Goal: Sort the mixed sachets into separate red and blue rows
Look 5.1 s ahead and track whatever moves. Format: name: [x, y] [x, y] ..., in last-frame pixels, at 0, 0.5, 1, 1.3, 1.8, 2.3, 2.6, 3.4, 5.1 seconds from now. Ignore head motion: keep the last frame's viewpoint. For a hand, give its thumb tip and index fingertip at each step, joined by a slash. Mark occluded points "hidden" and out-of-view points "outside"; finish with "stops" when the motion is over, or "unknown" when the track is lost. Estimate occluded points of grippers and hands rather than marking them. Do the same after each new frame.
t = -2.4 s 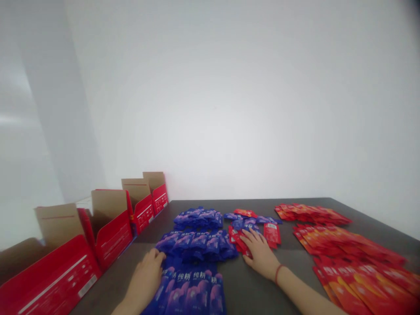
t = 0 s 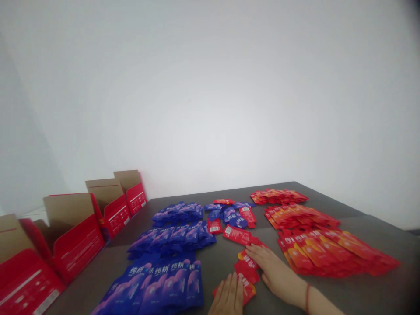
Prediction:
small bunch of red sachets: [240, 289] [243, 275] [258, 272] [258, 277] [242, 275] [238, 271] [297, 237] [300, 242] hidden
small bunch of red sachets: [250, 259] [257, 248] [257, 248] [257, 248] [257, 248] [257, 248] [257, 248] [251, 253] [240, 252]
left hand: [234, 298]/[243, 280] [231, 283]/[238, 264] [252, 282]/[245, 257] [257, 275]/[258, 268] [239, 255]/[244, 261] unknown
right hand: [266, 275]/[244, 253] [243, 261]/[241, 251] [246, 253]/[245, 254] [247, 258]/[244, 238] [246, 265]/[237, 246] [242, 276]/[229, 256] [305, 243]/[285, 225] [305, 247]/[282, 232] [244, 252]/[242, 250]

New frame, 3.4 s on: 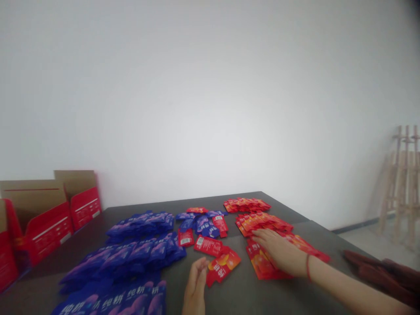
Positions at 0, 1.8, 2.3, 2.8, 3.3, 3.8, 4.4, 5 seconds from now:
small bunch of red sachets: [222, 266] [211, 266] [175, 275] [268, 249] hidden hidden hidden hidden
red sachet: [209, 246] [209, 246] [209, 246] [209, 246] [209, 246] [209, 246] [209, 246] [221, 257]
right hand: [269, 254]/[251, 241] [215, 266]/[214, 264] [184, 280]/[177, 280] [275, 252]/[255, 239] [296, 244]/[284, 233] [294, 256]/[285, 242] [221, 253]/[214, 249] [225, 238]/[224, 239]

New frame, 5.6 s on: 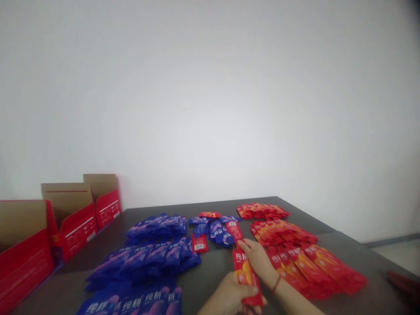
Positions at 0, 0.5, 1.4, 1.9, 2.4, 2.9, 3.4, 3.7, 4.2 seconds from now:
red sachet: [246, 275] [231, 255] [283, 225] [276, 228] hidden hidden hidden hidden hidden
red sachet: [234, 231] [234, 231] [234, 231] [234, 231] [234, 231] [230, 227] [252, 225] [270, 232] [265, 242]
left hand: [260, 290]/[260, 289] [245, 263]/[247, 284] unknown
right hand: [239, 241]/[243, 252] [231, 257]/[231, 242] [277, 219]/[276, 216] [272, 223]/[272, 219] [242, 230]/[238, 227] [227, 234]/[229, 229] [245, 218]/[246, 218] [263, 226]/[267, 233] [257, 237]/[247, 228]

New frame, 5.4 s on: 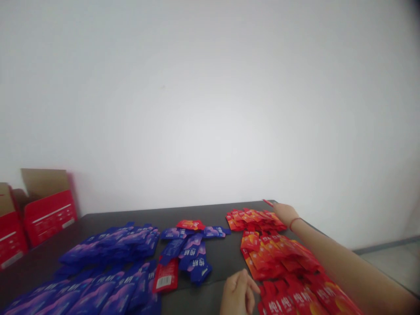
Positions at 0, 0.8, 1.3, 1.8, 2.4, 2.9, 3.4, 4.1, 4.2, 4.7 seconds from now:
red sachet: [270, 204] [257, 218] hidden hidden hidden hidden hidden hidden hidden hidden
red sachet: [166, 277] [166, 277] [163, 282] [181, 289] outside outside hidden hidden hidden hidden
right hand: [270, 212]/[271, 209] [259, 216]/[252, 212] [163, 302]/[168, 277] [198, 277]/[193, 293] outside outside unknown

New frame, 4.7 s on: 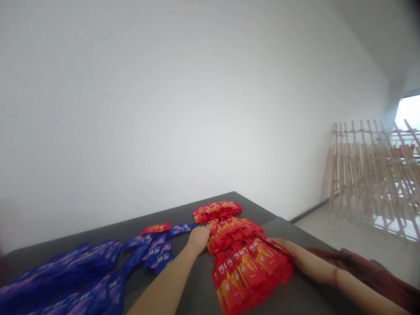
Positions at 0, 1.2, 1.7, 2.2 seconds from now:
red sachet: [212, 236] [228, 270] [279, 239] outside
left hand: [211, 236]/[209, 231] [239, 299]/[247, 297] unknown

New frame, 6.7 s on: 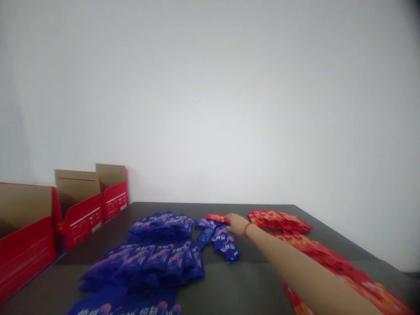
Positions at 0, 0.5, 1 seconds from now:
pair of red sachets: [217, 218] [217, 215] [235, 242]
right hand: [224, 226]/[224, 220] [217, 213]/[219, 210] [237, 238]/[237, 240]

